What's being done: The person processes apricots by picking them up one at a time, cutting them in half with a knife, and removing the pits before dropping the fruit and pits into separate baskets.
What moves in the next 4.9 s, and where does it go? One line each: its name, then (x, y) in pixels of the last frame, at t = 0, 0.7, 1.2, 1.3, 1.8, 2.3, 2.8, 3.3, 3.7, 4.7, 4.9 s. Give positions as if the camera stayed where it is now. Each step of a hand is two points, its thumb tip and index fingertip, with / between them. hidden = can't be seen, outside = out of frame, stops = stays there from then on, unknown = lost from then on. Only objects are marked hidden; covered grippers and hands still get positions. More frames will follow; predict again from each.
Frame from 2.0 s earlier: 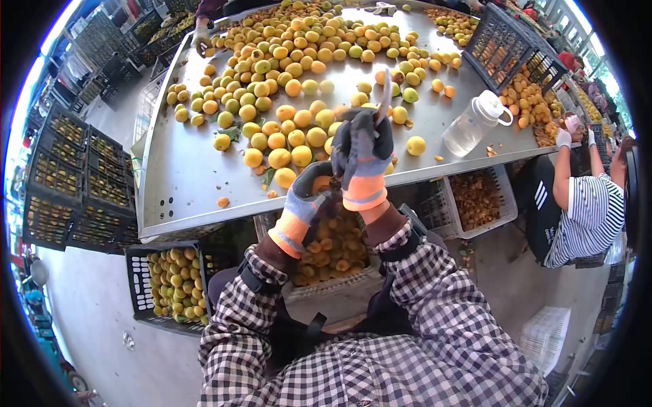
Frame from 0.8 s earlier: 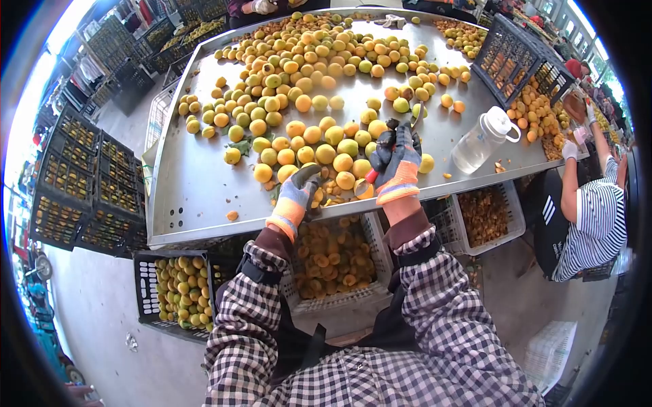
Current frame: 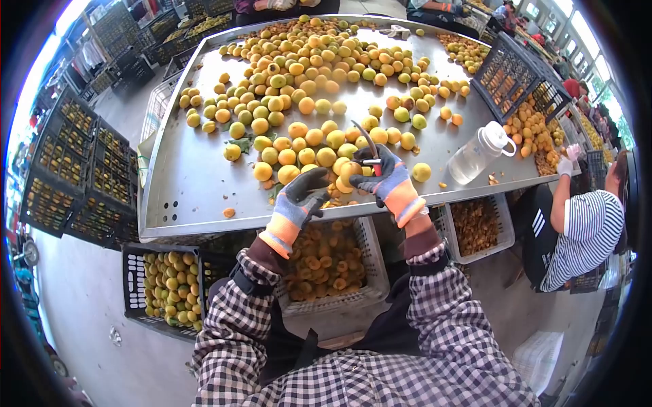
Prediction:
curved knife with red handle: (373, 153) (340, 176) (342, 171) (330, 180) (319, 186) (317, 192) (316, 196) (316, 196) (318, 193) hidden hidden
yellow-orange apricot: (350, 172) (314, 184) (309, 181) (305, 179) (293, 177) (296, 183) (298, 182) (307, 182) stops
left hand: (328, 196)/(323, 171) (304, 172)/(319, 167) (321, 197)/(316, 165) (319, 193)/(308, 158) (313, 193)/(297, 157) (316, 199)/(301, 167) (307, 201)/(298, 166) (318, 196)/(317, 167) (318, 194)/(315, 168) (309, 177)/(317, 180) (293, 173)/(320, 180)
right hand: (350, 180)/(357, 149) (322, 196)/(321, 167) (335, 192)/(331, 170) (335, 198)/(333, 180) (325, 211)/(325, 191) (320, 220)/(316, 198) (320, 218)/(316, 198) (316, 218)/(313, 197) (317, 216)/(313, 197) (321, 208)/(318, 195) (313, 210)/(310, 197)

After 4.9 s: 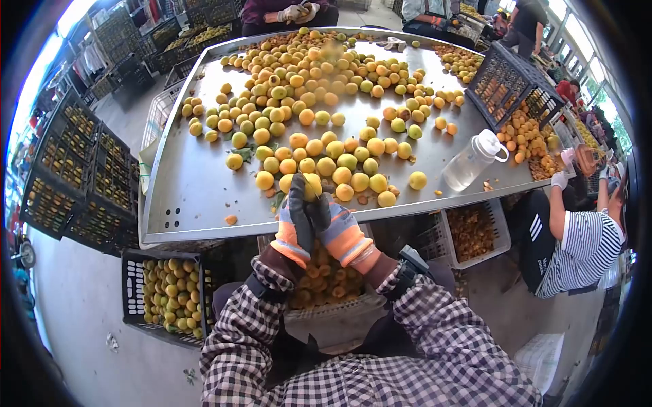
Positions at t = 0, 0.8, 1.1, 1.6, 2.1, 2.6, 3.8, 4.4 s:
curved knife with red handle: hidden (320, 188) (338, 180) (401, 168) (410, 167) (389, 161) (403, 150) (352, 177)
yellow-orange apricot: (310, 186) (320, 187) (314, 192) (322, 200) (341, 214) (337, 209) (319, 193) hidden
yellow apricot: (344, 192) (344, 192) (344, 192) (344, 192) (344, 192) (344, 192) (344, 192) (340, 179)
left hand: (295, 181)/(321, 188) (324, 195)/(320, 178) (317, 195)/(322, 170) (332, 211)/(335, 185) (355, 225)/(350, 200) (350, 220)/(350, 202) (327, 193)/(318, 184) (321, 198)/(319, 186)
right hand: (314, 218)/(311, 205) (317, 208)/(321, 175) (326, 198)/(331, 168) (375, 167)/(372, 161) (389, 161)/(381, 155) (379, 149)/(372, 157) (395, 135)/(393, 139) (338, 185)/(349, 175)

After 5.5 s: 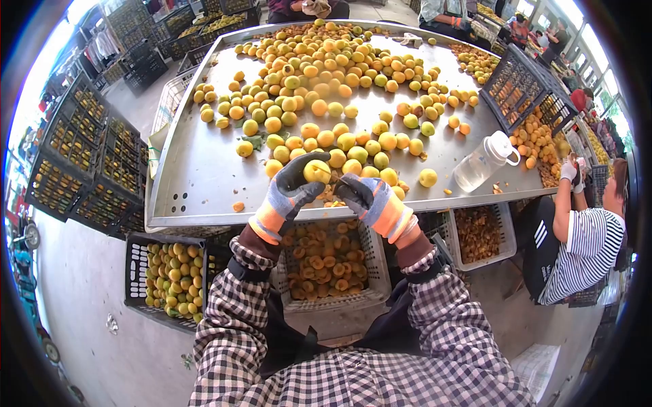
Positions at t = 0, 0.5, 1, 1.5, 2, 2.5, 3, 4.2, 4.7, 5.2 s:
curved knife with red handle: (334, 178) (330, 180) (328, 180) (319, 166) (326, 169) (322, 177) hidden (325, 179) (324, 186) (335, 183)
yellow apricot: (317, 172) (316, 173) (317, 171) (319, 173) (321, 169) (319, 175) (326, 173) (325, 183) stops
left hand: (325, 187)/(324, 156) (320, 182)/(322, 159) (315, 172)/(329, 161) (316, 172)/(335, 164) (310, 168)/(333, 166) (305, 164)/(326, 165) (329, 174)/(329, 157) (331, 184)/(328, 174) (329, 191)/(325, 174) (320, 195)/(320, 171)
right hand: (345, 197)/(341, 186) (328, 203)/(325, 190) (325, 199)/(328, 181) (324, 198)/(330, 185) (321, 201)/(328, 180) (321, 205)/(328, 184) (335, 194)/(342, 160) (327, 203)/(325, 171) (324, 212)/(324, 173) (328, 203)/(329, 164)

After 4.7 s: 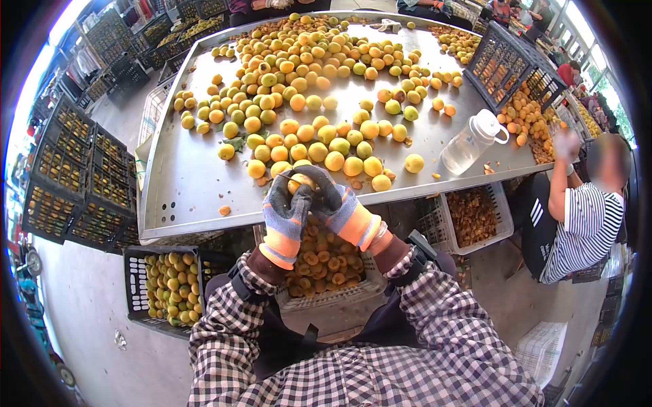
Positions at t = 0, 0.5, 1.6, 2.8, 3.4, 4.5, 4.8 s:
curved knife with red handle: (301, 183) (313, 179) (382, 155) (377, 145) (376, 147) (392, 135) (400, 138)
yellow apricot: (301, 184) (301, 181) (319, 198) (317, 207) (322, 208) (332, 202) (320, 196)
left hand: (307, 188)/(302, 171) (299, 192)/(297, 169) (326, 208)/(329, 189) (334, 213)/(330, 190) (335, 216)/(334, 200) (340, 215)/(338, 187) (332, 206)/(328, 183)
right hand: (304, 210)/(300, 170) (307, 201)/(305, 161) (364, 150)/(357, 143) (353, 155)/(351, 136) (357, 146)/(352, 142) (377, 133)/(365, 139) (392, 133)/(371, 131)

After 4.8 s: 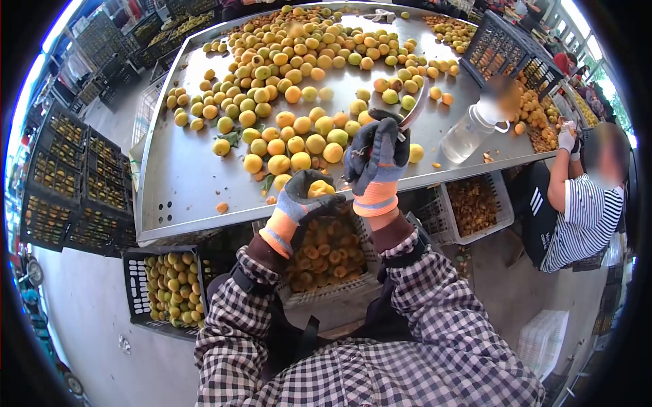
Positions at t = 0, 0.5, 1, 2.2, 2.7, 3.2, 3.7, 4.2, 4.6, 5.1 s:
curved knife with red handle: (402, 127) (392, 136) (377, 130) (383, 137) (380, 128) (363, 140) (332, 155) (325, 155) (325, 153) (306, 172)
yellow apricot: (320, 189) (325, 189) (322, 190) (311, 188) (328, 244) hidden hidden hidden hidden hidden
golden apricot: (283, 182) (283, 182) (283, 182) (283, 182) (283, 182) (284, 182) (304, 186) (297, 167) (293, 159) (276, 161)
left hand: (332, 199)/(327, 175) (339, 198)/(333, 177) (336, 193)/(329, 174) (313, 173)/(314, 169) (328, 220)/(333, 206) (289, 184)/(274, 165) (313, 186)/(294, 176) (292, 167)/(298, 151) (291, 165)/(289, 145) (288, 172)/(278, 144)
right hand: (393, 122)/(372, 120) (365, 135)/(361, 129) (362, 121)/(354, 119) (384, 121)/(376, 127) (371, 124)/(365, 131) (348, 139)/(343, 143) (322, 169)/(325, 165) (320, 168)/(321, 157) (312, 176)/(310, 157) (316, 194)/(313, 176)

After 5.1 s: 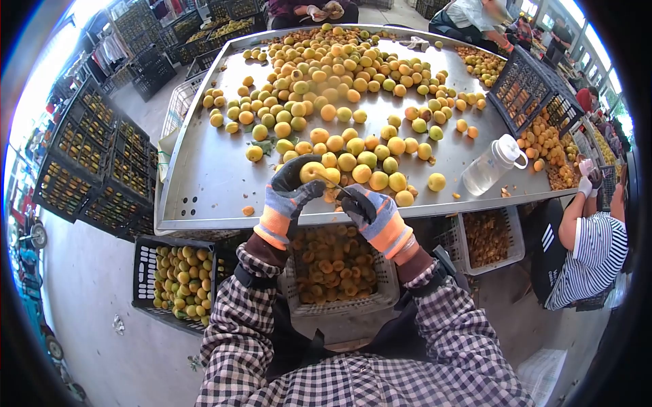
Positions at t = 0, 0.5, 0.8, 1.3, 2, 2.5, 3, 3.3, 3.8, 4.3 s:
curved knife with red handle: (339, 188) (335, 191) (336, 192) (339, 189) (335, 190) (333, 179) (338, 182) (341, 186) (347, 194) (353, 203)
golden apricot: (313, 174) (318, 177) (322, 179) (327, 180) (326, 185) (331, 182) (338, 183) (337, 181) (342, 184) (322, 180)
left hand: (324, 186)/(316, 159) (322, 183)/(318, 163) (326, 191)/(323, 162) (321, 182)/(335, 170) (337, 195)/(337, 170) (330, 179)/(338, 171) (345, 191)/(341, 168) (338, 184)/(335, 180) (339, 188)/(338, 179) (319, 181)/(328, 163)
right hand: (346, 209)/(345, 193) (337, 213)/(337, 199) (337, 213)/(337, 201) (338, 216)/(342, 202) (338, 217)/(337, 205) (338, 215)/(341, 203) (343, 205)/(350, 184) (348, 208)/(350, 177) (337, 211)/(339, 178) (355, 222)/(343, 188)

